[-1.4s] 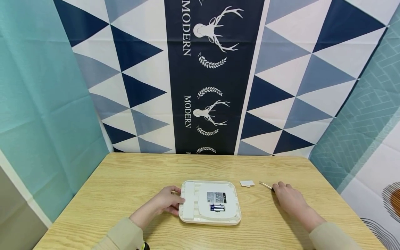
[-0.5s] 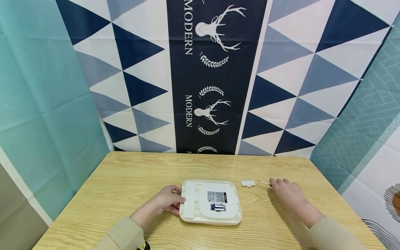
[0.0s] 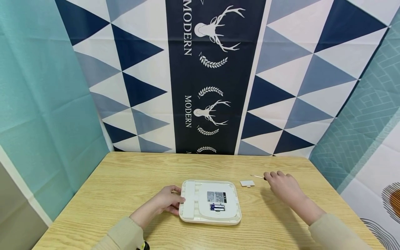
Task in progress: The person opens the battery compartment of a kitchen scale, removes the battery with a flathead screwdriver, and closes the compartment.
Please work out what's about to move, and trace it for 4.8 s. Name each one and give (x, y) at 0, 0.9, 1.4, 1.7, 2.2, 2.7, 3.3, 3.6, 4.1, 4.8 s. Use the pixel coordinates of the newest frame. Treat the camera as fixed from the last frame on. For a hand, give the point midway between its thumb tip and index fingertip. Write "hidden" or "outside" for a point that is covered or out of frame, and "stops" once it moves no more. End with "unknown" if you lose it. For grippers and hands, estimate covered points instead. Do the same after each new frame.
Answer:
yellow-handled flathead screwdriver: (267, 178) (256, 175) (249, 181) (246, 185) (243, 193) (241, 199) (240, 200) (239, 199) (236, 199) (233, 200)
right hand: (277, 181) (268, 178) (260, 181) (257, 184) (253, 191) (251, 196) (249, 197) (248, 197) (245, 197) (244, 197)

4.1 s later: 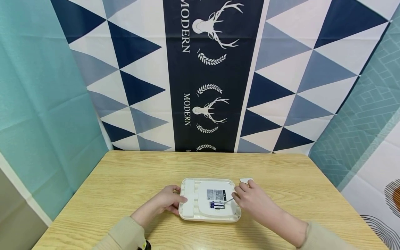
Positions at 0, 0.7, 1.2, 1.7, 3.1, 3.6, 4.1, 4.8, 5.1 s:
yellow-handled flathead screwdriver: (236, 197) (233, 198) (233, 199) (236, 200) (242, 205) (244, 205) (243, 202) (240, 197) (239, 198)
right hand: (244, 195) (243, 195) (244, 196) (245, 197) (251, 204) (252, 205) (254, 201) (249, 196) (248, 195)

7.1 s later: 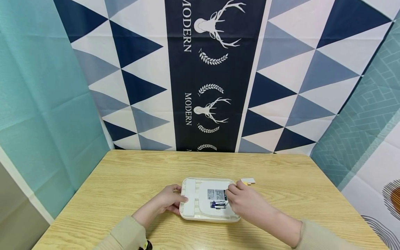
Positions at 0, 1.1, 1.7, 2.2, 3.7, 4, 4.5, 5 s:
yellow-handled flathead screwdriver: (229, 201) (235, 203) (241, 206) (243, 209) (250, 194) (253, 189) (256, 182) (260, 177)
right hand: (239, 195) (244, 200) (249, 205) (250, 208) (257, 193) (259, 186) (261, 179) (267, 176)

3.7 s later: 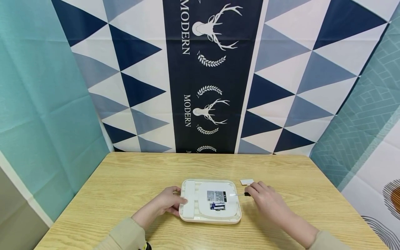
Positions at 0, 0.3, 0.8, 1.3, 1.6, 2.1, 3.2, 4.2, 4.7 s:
yellow-handled flathead screwdriver: (249, 194) (252, 189) (255, 183) (259, 178) (261, 176) stops
right hand: (256, 193) (258, 186) (260, 179) (266, 176) (267, 175) stops

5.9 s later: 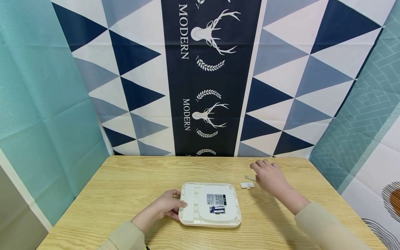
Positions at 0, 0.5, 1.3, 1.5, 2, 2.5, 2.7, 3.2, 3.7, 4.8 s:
blue and silver battery: (217, 208) (217, 208) (217, 208) (217, 208) (217, 208) (217, 208) (217, 208) (217, 207) (218, 206) (228, 199)
right hand: (262, 172) (254, 173) (239, 187) (237, 192) (232, 203) (228, 205) (228, 205) (226, 205) (227, 205) (240, 198)

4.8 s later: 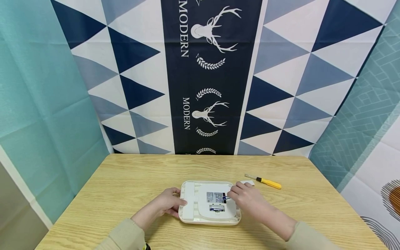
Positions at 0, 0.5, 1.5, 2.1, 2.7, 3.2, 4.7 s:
blue and silver battery: (228, 198) (238, 193) (247, 190) (246, 190) (246, 190) (246, 190) hidden
right hand: (240, 196) (249, 191) (257, 189) (256, 189) (255, 190) (255, 190) (241, 190)

